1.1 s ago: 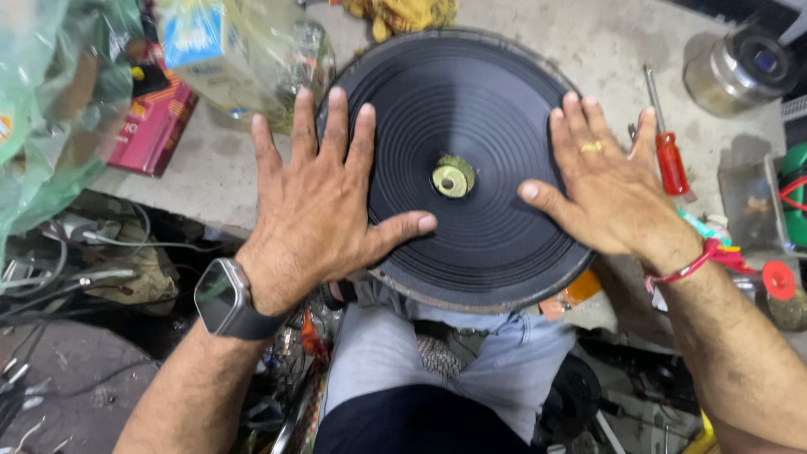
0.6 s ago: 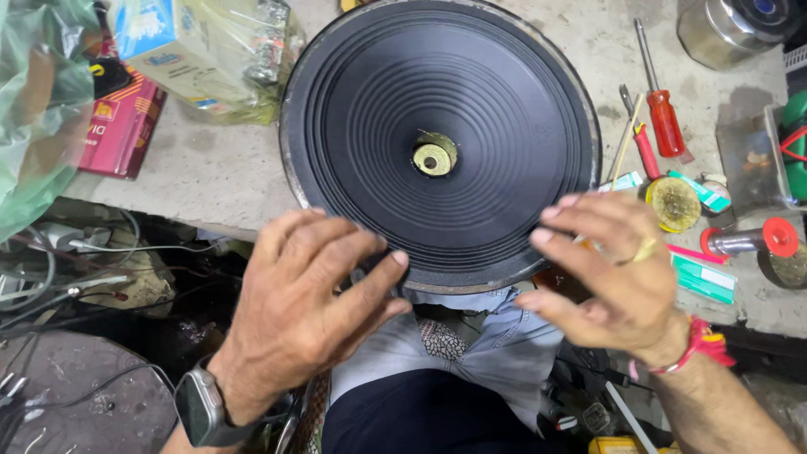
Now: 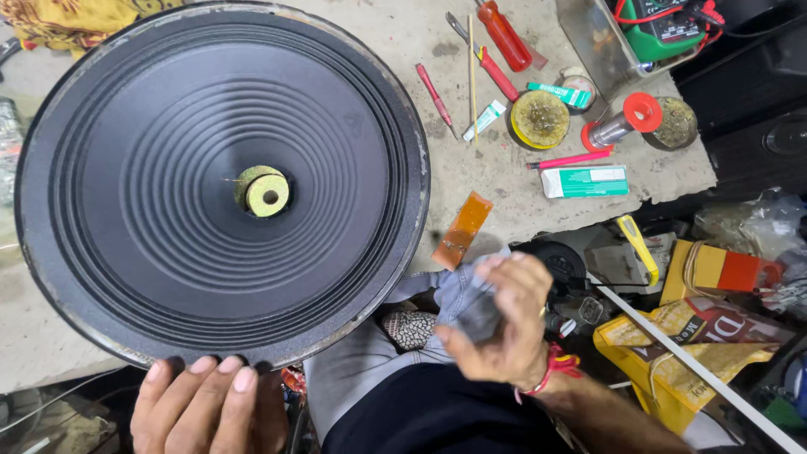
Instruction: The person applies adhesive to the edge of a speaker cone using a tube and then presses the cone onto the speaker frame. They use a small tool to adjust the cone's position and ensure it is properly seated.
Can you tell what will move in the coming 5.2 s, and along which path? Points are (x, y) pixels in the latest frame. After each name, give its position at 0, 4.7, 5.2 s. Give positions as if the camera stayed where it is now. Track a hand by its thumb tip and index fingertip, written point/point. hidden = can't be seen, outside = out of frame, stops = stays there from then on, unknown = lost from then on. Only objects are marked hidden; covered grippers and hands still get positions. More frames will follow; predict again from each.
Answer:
right hand: (430, 330)/(503, 275) (447, 173)/(447, 140) (373, 223)/(373, 180)

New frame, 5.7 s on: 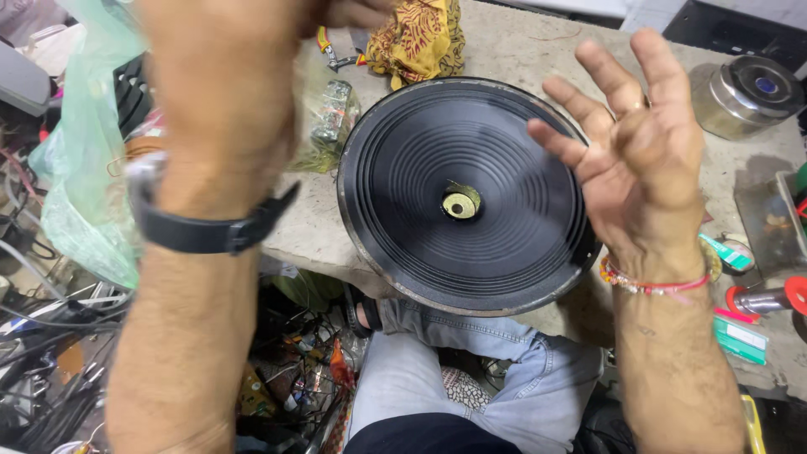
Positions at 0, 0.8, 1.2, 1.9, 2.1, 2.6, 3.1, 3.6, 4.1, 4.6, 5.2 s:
Bondgrip adhesive carton: hidden (766, 22) (735, 21) (705, 158) stops
white adhesive tube: hidden hidden (571, 58) (696, 175) (686, 260) (647, 345) (639, 350) (683, 336) (693, 343) (753, 305) (785, 279)
small white tube cap: hidden hidden hidden hidden hidden hidden hidden hidden (778, 269) (672, 330) (650, 305)
left hand: outside (504, 2)/(519, 30) (516, 25)/(535, 49) (646, 183)/(680, 131) (688, 256)/(746, 198) (620, 365)/(690, 340) (647, 351)/(614, 330) (681, 331)/(703, 315) (781, 289)/(728, 282) (643, 341)/(661, 317) (637, 376)/(645, 351)
right hand: (632, 131)/(638, 50) outside outside (772, 232)/(732, 181) (716, 270)/(678, 256) (643, 329)/(620, 328) (667, 350)/(630, 341) (705, 350)/(670, 329) (733, 361)/(701, 343) (778, 337)/(731, 312) outside/(757, 296)

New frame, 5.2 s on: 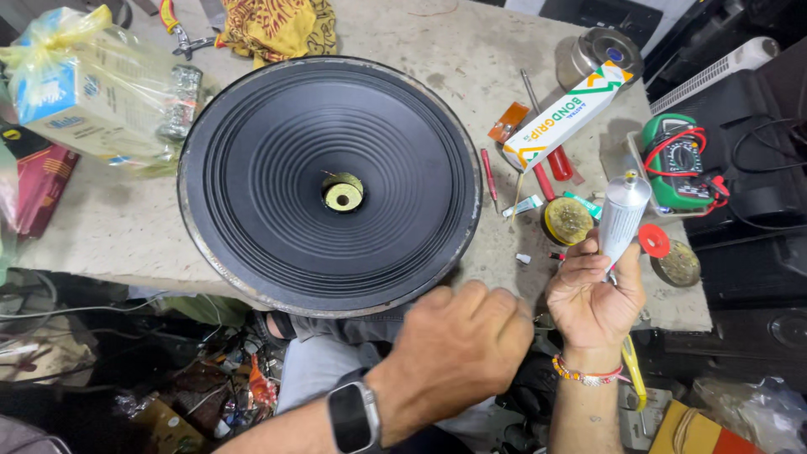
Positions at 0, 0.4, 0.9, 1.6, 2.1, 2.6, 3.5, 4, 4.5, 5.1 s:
white adhesive tube: (622, 214) (604, 218) (568, 240) (565, 238) (568, 248) (555, 231) (567, 222) (560, 233) (576, 220) (580, 220)
left hand: (505, 330)/(510, 304) (403, 302)/(407, 291) (415, 261)/(401, 259) (411, 254)/(397, 259) (411, 258)/(396, 263) (410, 259)/(399, 262) (412, 258)/(393, 265) (409, 254)/(400, 259) (406, 255)/(401, 260) (469, 255)/(438, 235)
right hand: (642, 245)/(603, 233) (627, 245)/(588, 235) (625, 245)/(593, 235) (591, 234)/(589, 215) (579, 256)/(588, 235) (596, 222)/(574, 213) (605, 213)/(586, 210) (604, 225)/(583, 218) (620, 214)/(596, 205) (621, 213)/(593, 206)

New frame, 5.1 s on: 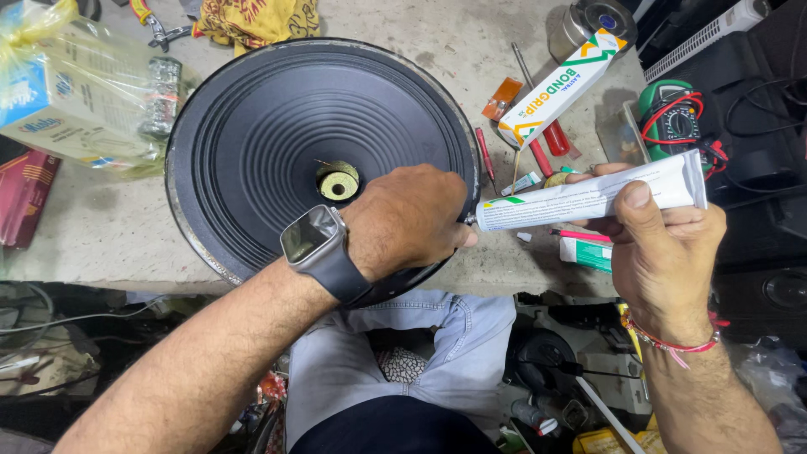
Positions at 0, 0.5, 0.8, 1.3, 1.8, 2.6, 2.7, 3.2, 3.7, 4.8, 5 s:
black speaker cone in metal frame: (325, 174) (325, 173) (320, 174) (319, 172) (317, 174) (317, 174) (318, 173) (319, 176) (320, 176) (314, 187) (320, 175)
white adhesive tube: (589, 198) (590, 192) (586, 180) (579, 189) (584, 150) (587, 156) (588, 142) (588, 132) (584, 136) (598, 178) (608, 183)
left hand: (474, 241)/(440, 221) (438, 218)/(422, 235) (428, 213)/(430, 229) (426, 212)/(427, 230) (423, 214)/(426, 230) (424, 217)/(428, 229) (424, 217)/(429, 230) (426, 217)/(428, 233) (435, 216)/(428, 233) (314, 322)/(322, 308) (271, 321)/(274, 300)
right hand: (633, 188)/(601, 183) (637, 181)/(602, 178) (632, 168)/(600, 163) (623, 171)/(592, 171) (625, 129)/(598, 130) (630, 134)/(602, 139) (630, 119)/(603, 121) (629, 107)/(600, 111) (627, 111)/(596, 114) (627, 189)/(602, 177) (626, 194)/(600, 183)

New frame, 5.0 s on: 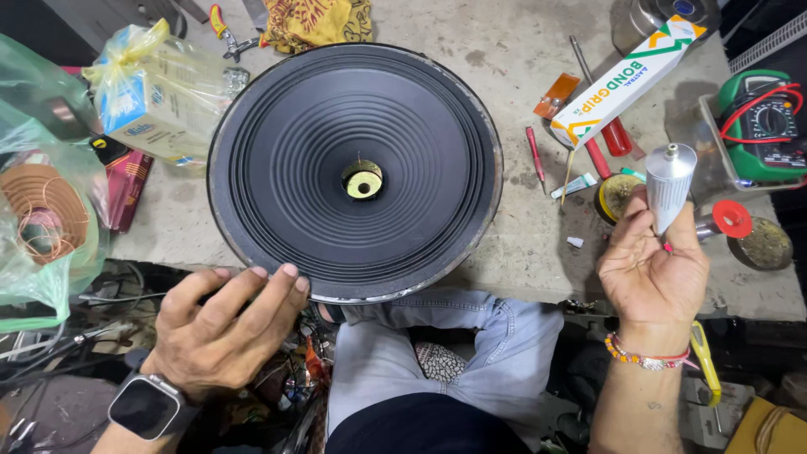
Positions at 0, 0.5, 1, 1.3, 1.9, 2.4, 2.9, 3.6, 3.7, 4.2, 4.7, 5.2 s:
white adhesive tube: (668, 187) (726, 220) (705, 228) (646, 236) (567, 234) (589, 223) (569, 233) (599, 219) (591, 225) (615, 189) (618, 186) (619, 178)
left hand: (306, 306)/(309, 287) (450, 249)/(441, 248) (463, 245)/(467, 233) (448, 237)/(437, 243) (454, 230)/(444, 239) stops
right hand: (689, 200)/(659, 187) (725, 222)/(691, 204) (711, 231)/(682, 215) (714, 226)/(681, 220) (608, 218)/(587, 210) (632, 215)/(610, 209) (615, 219)/(594, 210) (643, 208)/(617, 202) (640, 210)/(615, 204) (662, 168)/(634, 175) (664, 167)/(633, 175) (669, 162)/(638, 165)

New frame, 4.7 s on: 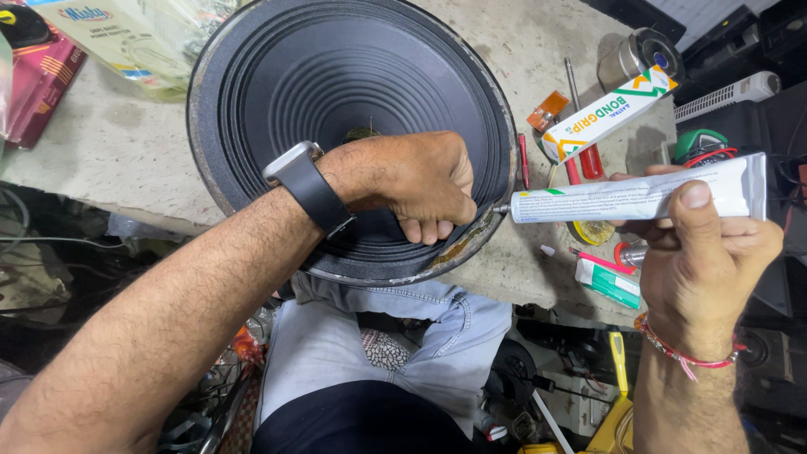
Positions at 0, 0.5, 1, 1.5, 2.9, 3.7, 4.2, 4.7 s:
black speaker cone in metal frame: (353, 137) (353, 139) (357, 140) (359, 138) (371, 144) (363, 143) (360, 142) (357, 150)
white adhesive tube: (637, 198) (635, 191) (642, 188) (635, 212) (659, 237) (607, 244) (547, 268) (534, 267)
left hand: (461, 213)/(447, 226) (464, 213)/(447, 226) (464, 214)/(447, 228) (466, 217)/(447, 227) (230, 251)/(245, 237) (395, 277)/(399, 276) (420, 238)/(402, 243) (420, 242)/(404, 244)
right hand: (692, 187)/(650, 190) (693, 183)/(652, 183) (699, 188)/(659, 184) (694, 204)/(652, 200) (684, 248)/(664, 232) (642, 243)/(626, 228) (605, 285)/(571, 262) (582, 285)/(560, 262)

